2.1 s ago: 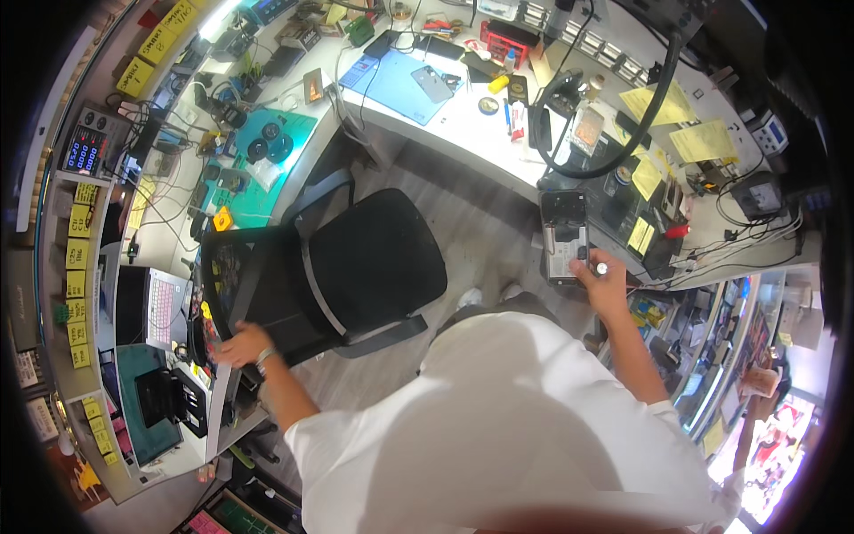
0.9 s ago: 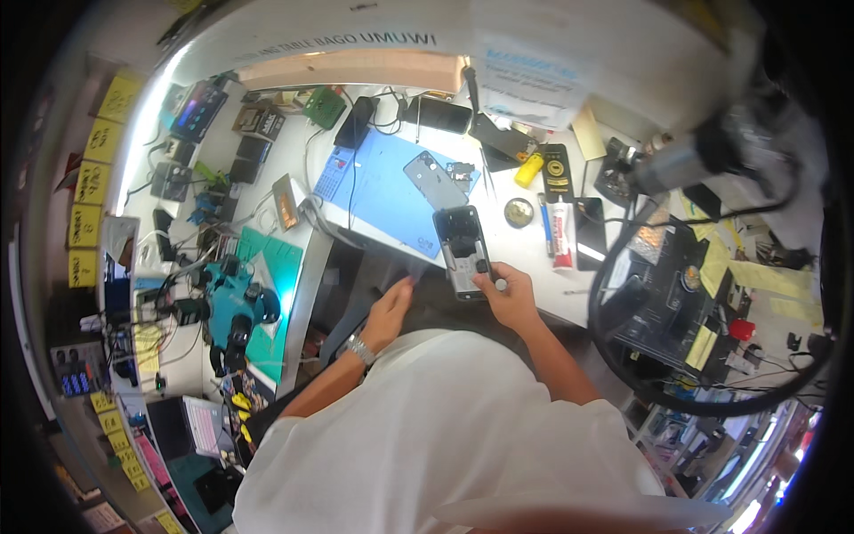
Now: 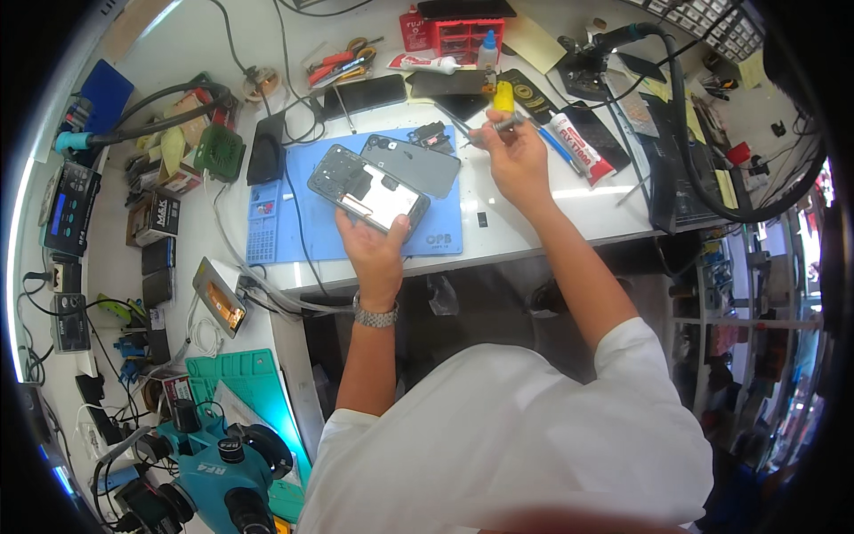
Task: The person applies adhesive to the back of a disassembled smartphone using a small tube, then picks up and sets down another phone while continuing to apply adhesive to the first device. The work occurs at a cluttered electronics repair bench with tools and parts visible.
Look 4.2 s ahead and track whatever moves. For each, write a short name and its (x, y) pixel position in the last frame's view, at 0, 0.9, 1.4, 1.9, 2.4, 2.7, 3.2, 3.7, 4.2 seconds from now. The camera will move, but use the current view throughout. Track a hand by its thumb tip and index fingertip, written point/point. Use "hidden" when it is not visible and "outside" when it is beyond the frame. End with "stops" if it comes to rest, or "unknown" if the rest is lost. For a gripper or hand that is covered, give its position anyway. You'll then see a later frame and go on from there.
disassembled smartphone with exposed battery: (368, 191) (370, 198) (369, 199) (385, 188) (402, 191) stops
gray precision screwdriver: (496, 128) (408, 113) (453, 116) (519, 151) (492, 159) (500, 160) (499, 163) (490, 174) (492, 173)
left hand: (405, 220)/(361, 189) (407, 222)/(355, 185) (406, 222)/(376, 190) (423, 227)/(403, 183) (434, 224)/(423, 189) stops
right hand: (482, 130)/(486, 114) (409, 145)/(413, 141) (451, 151)/(450, 143) (507, 161)/(508, 127) (481, 164)/(504, 133) (488, 164)/(516, 136) (489, 165)/(513, 139) (485, 174)/(505, 152) (485, 178)/(508, 149)

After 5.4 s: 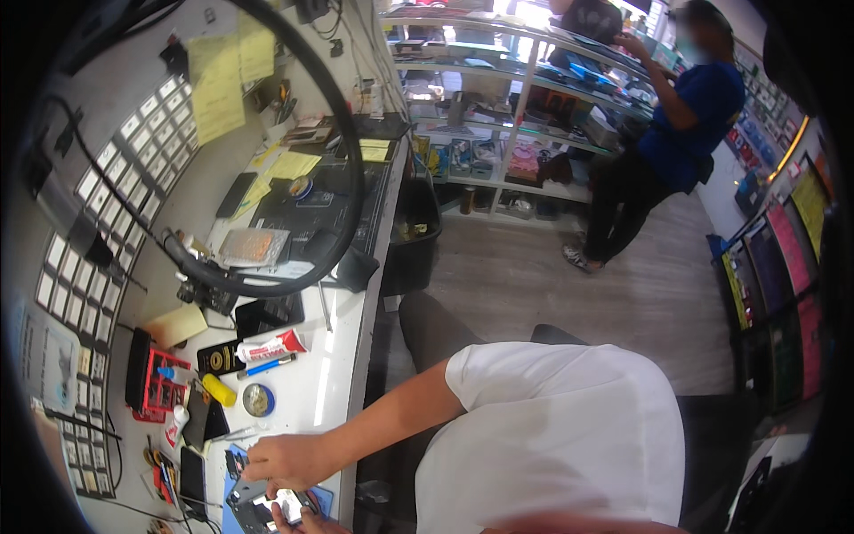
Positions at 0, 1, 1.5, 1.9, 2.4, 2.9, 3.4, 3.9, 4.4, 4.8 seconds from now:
gray precision screwdriver: hidden (268, 469) (273, 467) (274, 461) (235, 417) (277, 438) (282, 439) (281, 451) (282, 480) (272, 481)
left hand: (299, 507)/(268, 499) (308, 499)/(282, 493) stops
right hand: (274, 488)/(252, 477) (276, 476)/(250, 462) (280, 466)/(257, 457) (283, 467)/(254, 446) (242, 429)/(222, 402) (277, 449)/(259, 411) (282, 451)/(267, 416) (289, 461)/(264, 431) (286, 468)/(266, 472) (284, 473)/(258, 473)

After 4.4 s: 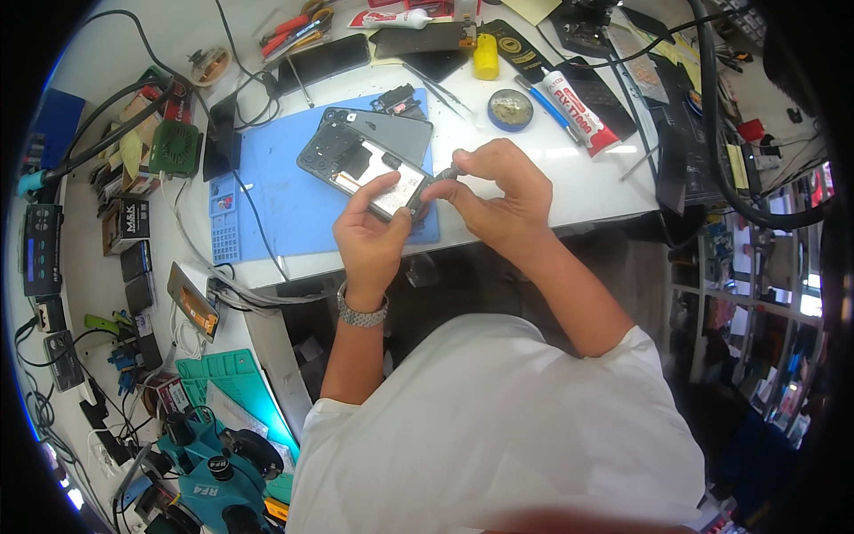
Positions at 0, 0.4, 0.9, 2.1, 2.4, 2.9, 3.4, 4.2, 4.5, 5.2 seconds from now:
gray precision screwdriver: (444, 178) (435, 165) (440, 159) (465, 143) (464, 157) (453, 163) (458, 161) (439, 169) (445, 167) (435, 164)
left hand: (406, 210)/(395, 176) (414, 205)/(399, 174) (414, 206)/(401, 176) (412, 205)/(402, 179) (412, 205)/(405, 190) (413, 202)/(409, 197) (413, 202)/(402, 182) stops
right hand: (459, 177)/(455, 154) (449, 175)/(446, 144) (451, 171)/(454, 146) (451, 157)/(492, 109) (447, 177)/(488, 126) (438, 183)/(477, 129) (443, 179)/(483, 130) (440, 174)/(443, 143) (446, 164)/(454, 138) (442, 170)/(444, 138)

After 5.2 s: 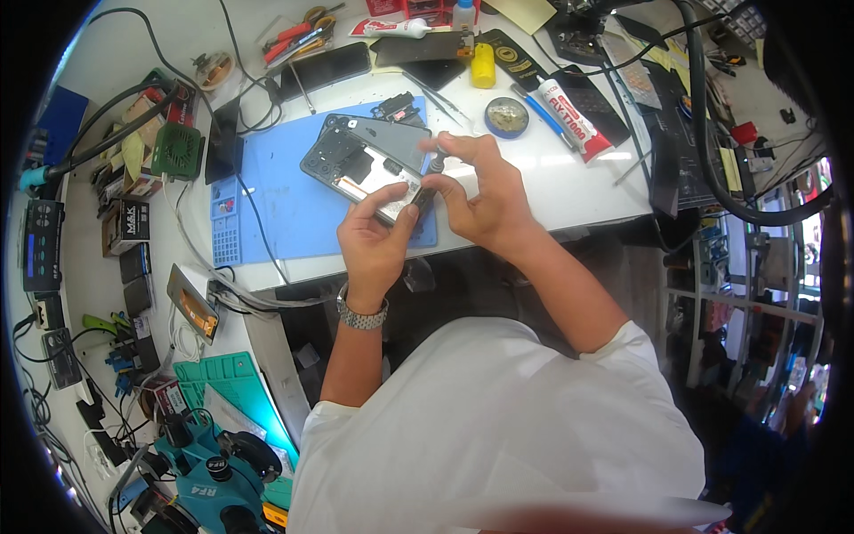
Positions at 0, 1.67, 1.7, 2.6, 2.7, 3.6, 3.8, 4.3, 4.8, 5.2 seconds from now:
gray precision screwdriver: (434, 170) (459, 167) (459, 162) (461, 169) (457, 170) (416, 176) (410, 170) (416, 170) (440, 177) (429, 173)
left hand: (413, 208)/(403, 187) (415, 214)/(410, 198) (414, 211)/(410, 197) (410, 206)/(407, 194) (410, 206)/(408, 193) (389, 208)/(386, 199) (389, 206)/(387, 204) (393, 210)/(388, 202) (409, 212)/(403, 204) (414, 213)/(408, 202)
right hand: (441, 176)/(442, 144) (447, 175)/(483, 129) (447, 174)/(483, 128) (443, 185)/(478, 147) (443, 186)/(476, 145) (413, 197)/(418, 168) (416, 197)/(416, 164) (419, 190)/(419, 153) (442, 181)/(451, 153) (443, 181)/(439, 158)

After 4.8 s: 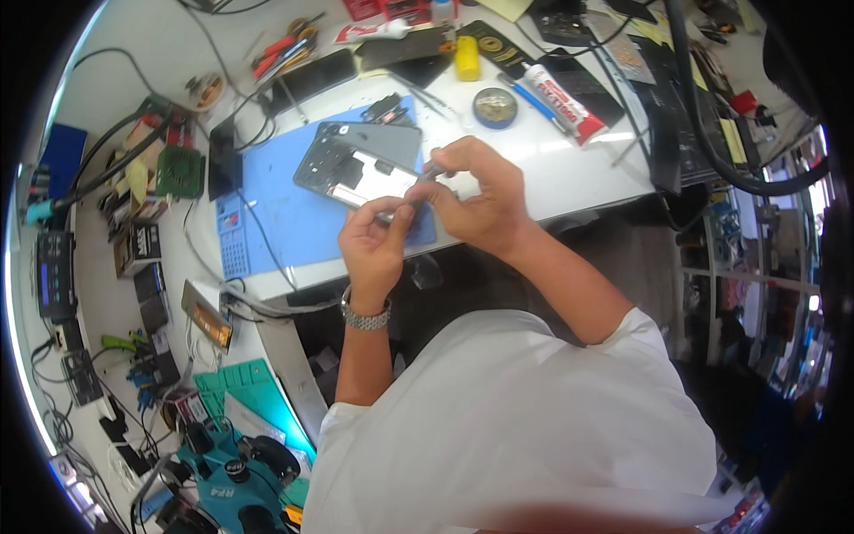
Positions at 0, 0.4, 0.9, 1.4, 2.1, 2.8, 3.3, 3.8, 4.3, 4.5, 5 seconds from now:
gray precision screwdriver: (428, 175) (418, 172) (412, 177) (397, 175) (448, 169) (443, 175) (415, 191) stops
left hand: (406, 211)/(400, 204) (411, 212)/(404, 201) (393, 212)/(386, 204) (390, 212)/(381, 205) (414, 212)/(403, 199) (422, 219)/(402, 187) (421, 219)/(403, 188) (420, 219)/(404, 190) (412, 218)/(395, 192) (412, 216)/(401, 190) (406, 212)/(403, 186)
right hand: (432, 179)/(436, 150) (434, 178)/(425, 156) (409, 194)/(414, 164) (396, 202)/(395, 165) (427, 187)/(472, 140) (428, 191)/(460, 152) (424, 198)/(430, 168) (423, 204)/(415, 185) (425, 206)/(418, 188) (423, 203)/(412, 189) (419, 208)/(417, 190)

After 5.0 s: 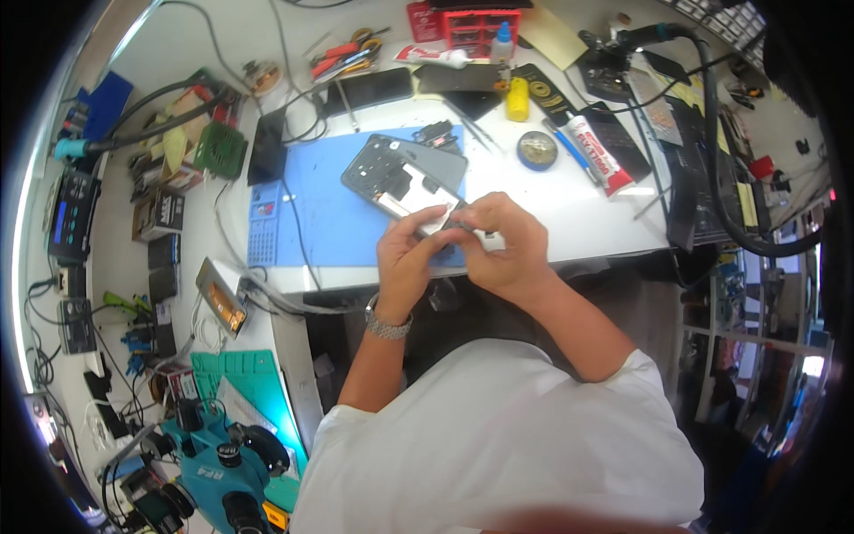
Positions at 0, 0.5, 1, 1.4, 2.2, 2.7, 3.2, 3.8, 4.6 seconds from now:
gray precision screwdriver: (455, 219) (439, 216) (448, 214) (645, 218) (701, 217) (655, 200) (581, 179) (568, 178) (555, 200)
black smartphone with pink wallpaper: (682, 219) (682, 219) (682, 219) (682, 219) (689, 199) (566, 193) (542, 176) stops
left hand: (441, 234)/(442, 209) (427, 238)/(430, 211) (418, 236)/(417, 208) (427, 243)/(386, 187) (431, 246)/(378, 184) (427, 245)/(380, 183) (427, 247)/(385, 187) (428, 246)/(372, 184) (429, 245)/(379, 184)
right hand: (459, 232)/(463, 214) (447, 235)/(453, 224) (446, 228)/(454, 207) (630, 205)/(641, 199) (672, 213)/(696, 218) (553, 226)/(598, 200) (559, 191)/(585, 167) (566, 193)/(562, 172) (565, 217)/(553, 198)

